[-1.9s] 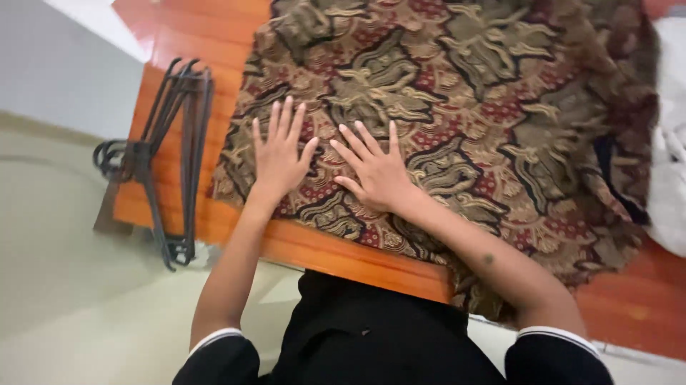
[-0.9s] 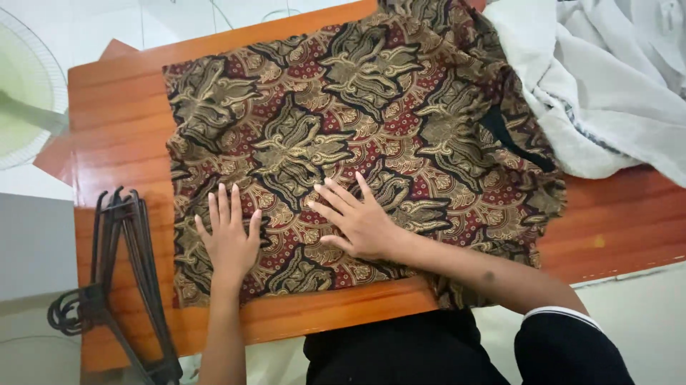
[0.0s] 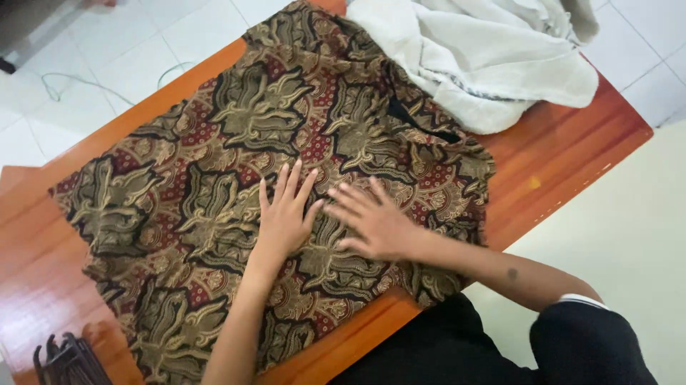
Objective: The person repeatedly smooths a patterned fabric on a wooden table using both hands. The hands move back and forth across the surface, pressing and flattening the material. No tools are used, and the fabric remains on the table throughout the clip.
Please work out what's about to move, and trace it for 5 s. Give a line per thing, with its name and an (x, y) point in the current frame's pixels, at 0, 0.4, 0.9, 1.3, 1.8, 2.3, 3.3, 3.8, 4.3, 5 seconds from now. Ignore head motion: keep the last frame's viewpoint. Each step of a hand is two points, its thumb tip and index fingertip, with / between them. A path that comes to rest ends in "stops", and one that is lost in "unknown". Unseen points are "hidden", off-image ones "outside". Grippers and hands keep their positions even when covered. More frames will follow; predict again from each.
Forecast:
left hand: (321, 203)/(315, 171) (322, 199)/(318, 169) (315, 196)/(316, 168) (314, 196)/(316, 168) (313, 195)/(314, 167) (313, 193)/(316, 166) (309, 189)/(315, 165) (309, 188)/(316, 165) (306, 190)/(311, 167) (303, 179)/(310, 161)
right hand: (336, 246)/(323, 207) (383, 168)/(387, 137) (373, 190)/(368, 152) (329, 287)/(311, 256) (337, 219)/(339, 180) (379, 170)/(382, 132) (349, 198)/(352, 160) (356, 214)/(342, 178) (333, 252)/(312, 225) (329, 293)/(309, 255)

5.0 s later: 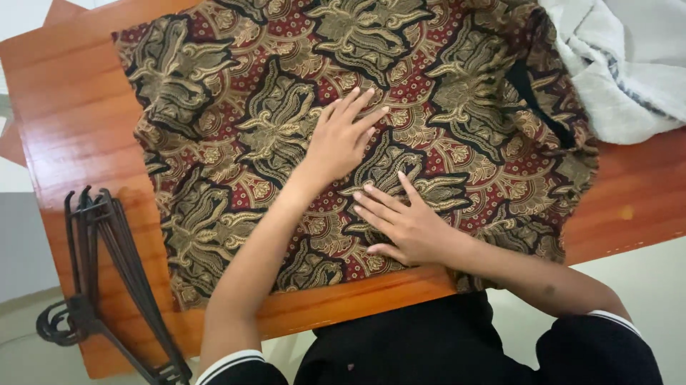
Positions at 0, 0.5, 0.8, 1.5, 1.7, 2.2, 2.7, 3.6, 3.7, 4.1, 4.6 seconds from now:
left hand: (373, 129)/(386, 113) (359, 125)/(374, 115) (360, 124)/(374, 115) (357, 128)/(371, 118) (358, 127)/(372, 118) (371, 130)/(376, 116) (368, 130)/(373, 112) (361, 134)/(374, 118) (384, 160)/(399, 138) (398, 185)/(407, 145) (398, 183)/(405, 144)
right hand: (365, 252)/(355, 208) (358, 241)/(352, 189) (366, 276)/(362, 218) (383, 241)/(387, 213) (365, 232)/(364, 189) (468, 145)/(484, 109) (455, 142)/(469, 103) (379, 218)/(373, 177) (385, 214)/(381, 171) (445, 173)/(463, 130) (465, 155)/(482, 121)

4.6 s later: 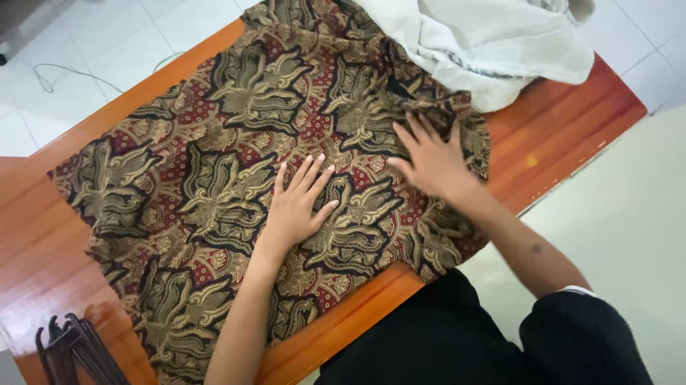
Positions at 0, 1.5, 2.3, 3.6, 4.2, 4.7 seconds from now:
left hand: (339, 204)/(334, 168) (309, 183)/(321, 162) (302, 184)/(315, 161) (281, 163)/(290, 149) (303, 173)/(316, 162) (303, 173)/(316, 164)
right hand: (388, 160)/(392, 126) (379, 158)/(383, 124) (334, 230)/(322, 183) (313, 245)/(298, 206) (346, 221)/(334, 182) (333, 258)/(318, 219)

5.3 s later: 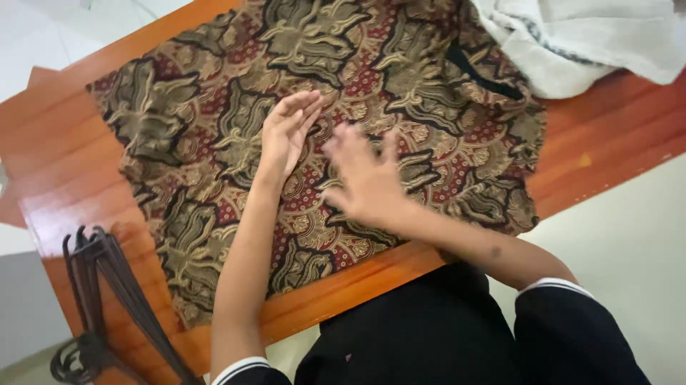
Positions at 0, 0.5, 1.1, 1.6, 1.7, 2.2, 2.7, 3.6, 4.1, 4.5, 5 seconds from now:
left hand: (301, 111)/(307, 93) (302, 110)/(310, 95) (297, 114)/(307, 99) (303, 114)/(314, 100) (304, 114)/(315, 99) (299, 110)/(312, 97) (299, 116)/(309, 99) (301, 114)/(310, 101) (304, 111)/(316, 100) (296, 117)/(307, 102) (308, 124)/(321, 114)
right hand: (321, 192)/(327, 144) (399, 131)/(408, 94) (303, 242)/(290, 200) (435, 149)/(447, 111) (414, 152)/(430, 119) (297, 213)/(287, 170) (364, 166)/(364, 127) (360, 188)/(356, 149) (350, 221)/(339, 184) (422, 130)/(434, 98) (350, 157)/(348, 115)

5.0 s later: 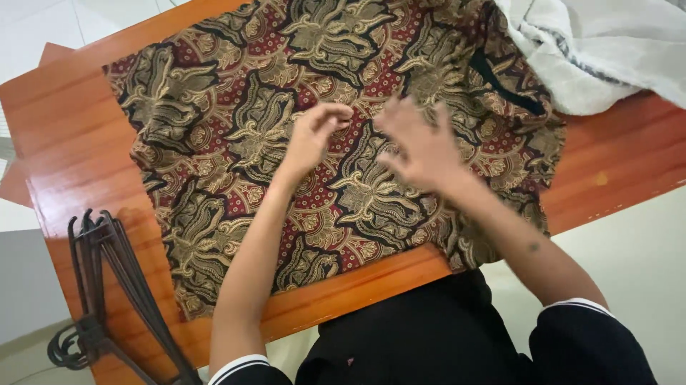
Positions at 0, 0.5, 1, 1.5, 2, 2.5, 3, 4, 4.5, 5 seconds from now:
left hand: (336, 121)/(350, 112) (368, 147)/(376, 116) (368, 145)/(376, 118) (369, 145)/(379, 120) (370, 146)/(380, 121) (369, 145)/(378, 121) (368, 145)/(380, 120) (347, 164)/(328, 126) (353, 172)/(339, 134) (333, 177)/(310, 134)
right hand: (376, 157)/(376, 114) (380, 187)/(372, 148) (372, 209)/(366, 174) (383, 207)/(383, 165) (444, 164)/(454, 131) (451, 139)/(466, 100) (409, 156)/(415, 115) (343, 163)/(339, 129) (347, 165)/(341, 129) (368, 119)/(369, 84)

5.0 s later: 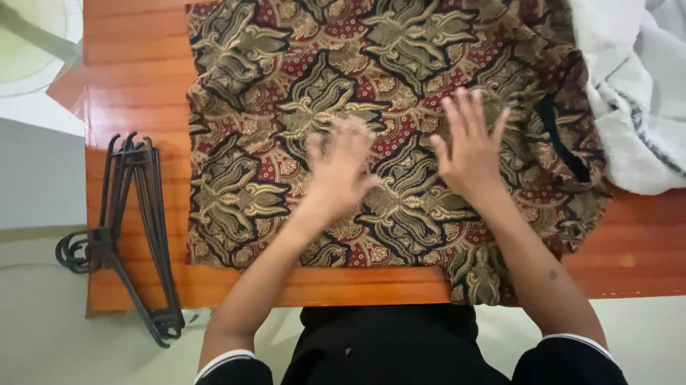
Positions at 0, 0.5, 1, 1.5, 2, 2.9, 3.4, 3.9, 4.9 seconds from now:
left hand: (380, 179)/(371, 131) (324, 139)/(306, 102) (370, 172)/(363, 135) (413, 230)/(412, 181) (332, 144)/(305, 102) (387, 198)/(385, 154) (381, 183)/(371, 133) (306, 132)/(278, 99) (381, 196)/(373, 154)
right hand: (432, 133)/(444, 100) (394, 165)/(390, 137) (401, 159)/(391, 136) (401, 161)/(391, 136) (399, 158)/(389, 136) (399, 157)/(390, 135) (398, 159)/(390, 137) (399, 160)/(392, 137) (392, 161)/(383, 138)

